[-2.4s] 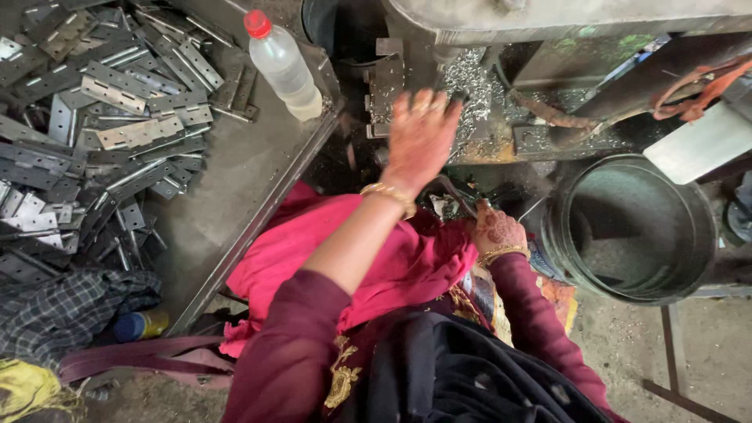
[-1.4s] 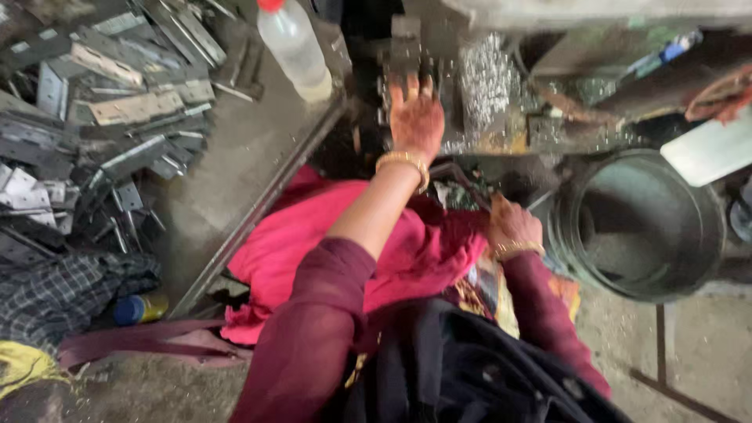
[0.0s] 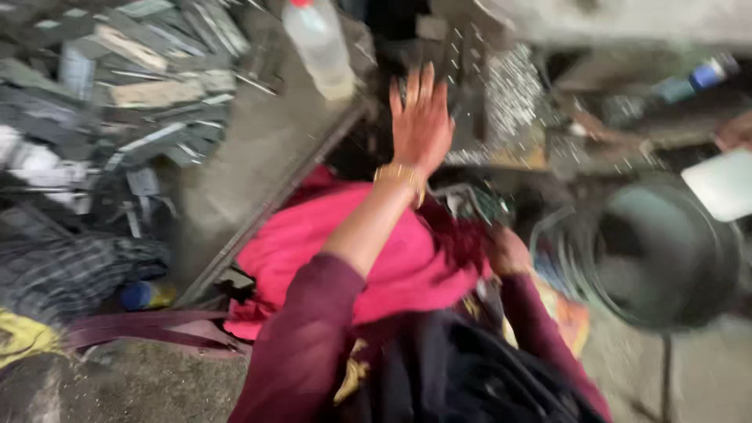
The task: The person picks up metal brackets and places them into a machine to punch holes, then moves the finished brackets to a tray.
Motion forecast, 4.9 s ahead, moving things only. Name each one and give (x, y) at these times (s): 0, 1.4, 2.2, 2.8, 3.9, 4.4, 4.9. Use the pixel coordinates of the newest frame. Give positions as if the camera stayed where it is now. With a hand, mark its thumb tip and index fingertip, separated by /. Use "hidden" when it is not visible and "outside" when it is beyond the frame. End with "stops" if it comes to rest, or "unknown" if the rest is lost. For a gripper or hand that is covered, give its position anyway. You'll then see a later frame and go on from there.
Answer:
perforated steel hinge bracket: hidden (449, 125) (465, 108) (465, 93) (469, 67) (466, 144) (472, 121)
left hand: (450, 118)/(441, 86) (431, 124)/(434, 100) (465, 126)/(460, 119) (467, 108)/(464, 93) (463, 95)/(459, 82) (456, 158)/(460, 144) (463, 144)/(459, 130)
right hand: (479, 237)/(486, 231) (484, 234)/(494, 224) (498, 235)/(512, 229) (486, 225)/(504, 225) (481, 239)/(497, 235) (488, 230)/(506, 216) (495, 229)/(510, 216)

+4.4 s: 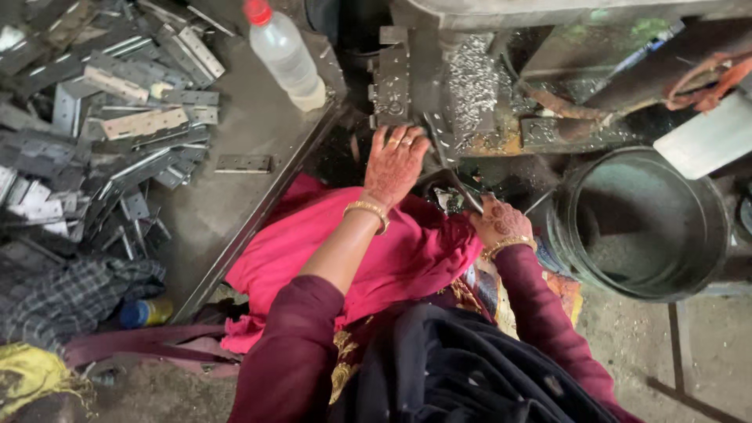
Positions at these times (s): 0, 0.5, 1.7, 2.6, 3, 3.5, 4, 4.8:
bent metal lever handle: (456, 183) (459, 181) (455, 181) (453, 182) (451, 182) (455, 149) (463, 166) (452, 181)
perforated steel hinge bracket: (430, 133) (433, 110) (420, 70) (423, 49) stops
perforated steel hinge bracket: (243, 163) (243, 163) (243, 163) (246, 149) (227, 163) (382, 160) (424, 112) (424, 85)
left hand: (425, 149)/(427, 135) (429, 135)/(425, 122) (422, 111)/(418, 106) (226, 143)/(216, 134) (229, 162)/(231, 152) (381, 168)/(381, 151) (427, 119)/(411, 105) (429, 114)/(422, 104)
right hand: (467, 217)/(483, 202) (473, 215)/(487, 200) (470, 223)/(485, 217) (465, 222)/(482, 217) (463, 221)/(480, 213) (392, 189)/(391, 150) (474, 184)/(490, 162) (468, 214)/(479, 206)

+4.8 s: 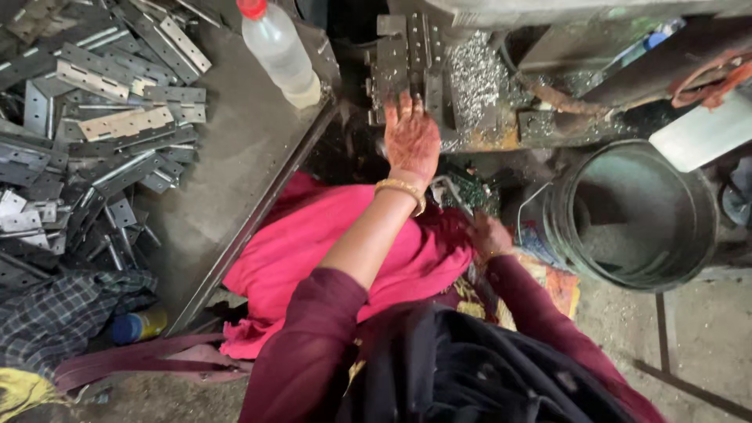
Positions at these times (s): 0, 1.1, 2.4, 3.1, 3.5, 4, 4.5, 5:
perforated steel hinge bracket: (425, 94) (429, 67) (443, 114) (427, 99) (429, 89) (434, 66) (431, 55) (431, 55)
perforated steel hinge bracket: (126, 122) (126, 122) (126, 122) (126, 122) (126, 122) (126, 122) (126, 122) (156, 130)
left hand: (429, 123)/(423, 112) (419, 103)/(421, 83) (437, 141)/(433, 145) (429, 125)/(429, 116) (430, 120)/(428, 110) (427, 108)/(422, 102) (281, 141)/(262, 126) (216, 120)/(217, 121)
right hand: (467, 222)/(478, 213) (465, 228)/(486, 227) (479, 225)/(489, 204) (480, 235)/(495, 228) (479, 232)/(494, 227) (476, 235)/(495, 229) (477, 238)/(494, 240) (475, 235)/(492, 231)

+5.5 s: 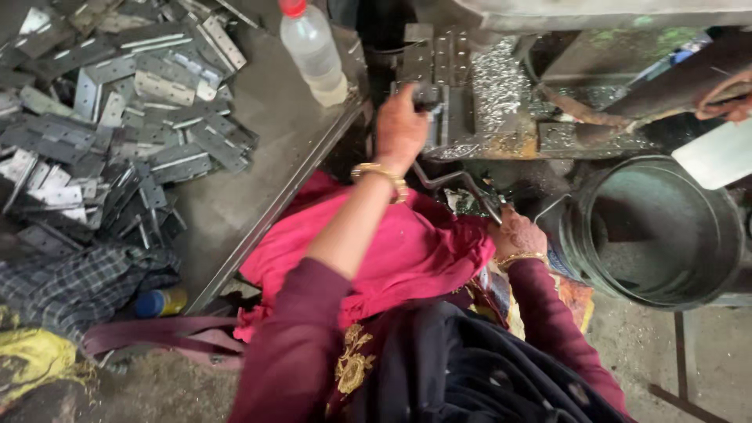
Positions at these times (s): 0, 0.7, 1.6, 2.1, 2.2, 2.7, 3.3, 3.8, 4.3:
bent metal lever handle: (468, 180) (474, 194) (470, 190) (474, 185) (468, 191) (474, 177) (471, 182) (480, 189) (479, 189)
perforated steel hinge bracket: (430, 108) (453, 103) (448, 96) (448, 75) (449, 70) (458, 50) (460, 103) (471, 106) (455, 96)
left hand: (427, 111)/(418, 85) (458, 135)/(449, 132) (445, 128)/(444, 113) (442, 116)/(438, 115) (446, 101)/(442, 93) (449, 89)/(444, 82) (452, 147)/(440, 118) (469, 129)/(465, 131) (460, 129)/(452, 123)
right hand: (486, 224)/(504, 210) (486, 221)/(502, 218) (486, 227)/(500, 222) (486, 223)/(505, 224) (478, 221)/(496, 223) (476, 219)/(495, 219) (486, 227)/(507, 207) (492, 224)/(506, 201) (490, 228)/(508, 225)

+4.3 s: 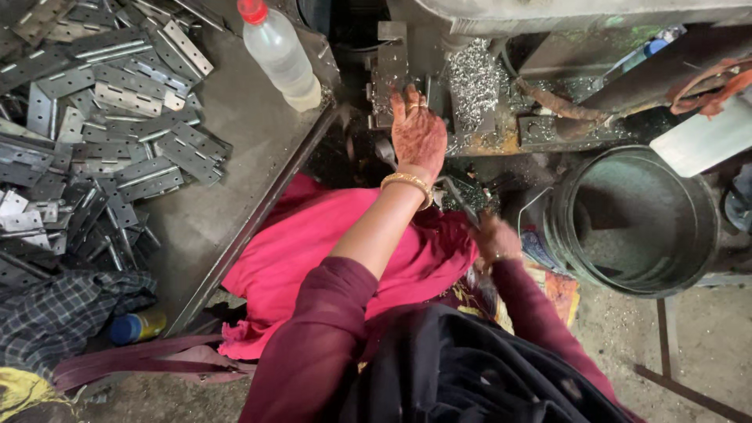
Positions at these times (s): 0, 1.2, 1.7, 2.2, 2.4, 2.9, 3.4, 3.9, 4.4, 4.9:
perforated steel hinge bracket: (423, 96) (413, 71) (431, 56) (425, 62) stops
perforated steel hinge bracket: hidden hidden hidden (168, 150) (198, 134) (228, 139) (222, 133) (256, 139) (305, 160) (425, 124)
left hand: (431, 129)/(423, 124) (413, 113)/(408, 108) (400, 94)/(394, 66) (210, 161)/(174, 156) (225, 156)/(217, 151) (250, 157)/(236, 147) (243, 145)/(220, 135) (252, 138)/(237, 122) (289, 165)/(290, 136) (431, 148)/(438, 126)
right hand: (467, 226)/(484, 222) (453, 226)/(470, 225) (456, 231)/(471, 231) (472, 221)/(492, 210) (472, 219)/(491, 207) (473, 218)/(489, 207) (468, 221)/(484, 207) (469, 220)/(487, 212) (419, 217)/(435, 186) (471, 220)/(491, 204)

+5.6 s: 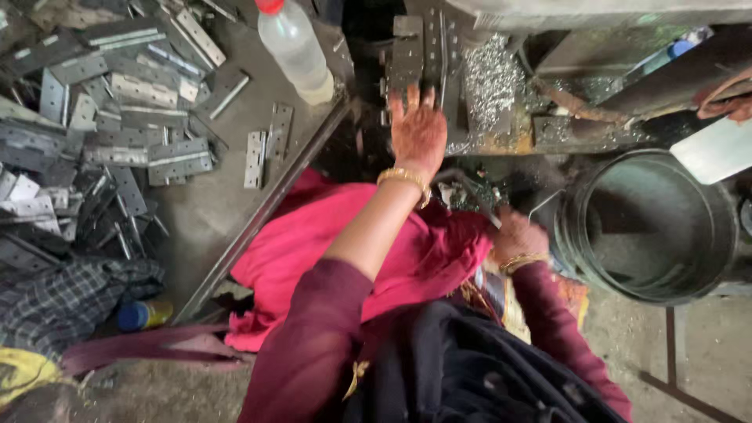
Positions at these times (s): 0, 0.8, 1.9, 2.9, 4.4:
perforated steel hinge bracket: (439, 94) (441, 63) (433, 114) (438, 87) (443, 48)
left hand: (437, 121)/(432, 117) (438, 97)/(433, 92) (430, 144)/(428, 134) (439, 109)/(434, 99) (233, 175)/(223, 162)
right hand: (485, 225)/(499, 220) (485, 224)/(502, 222) (485, 220)/(496, 199) (485, 225)/(502, 223) (475, 230)/(489, 225)

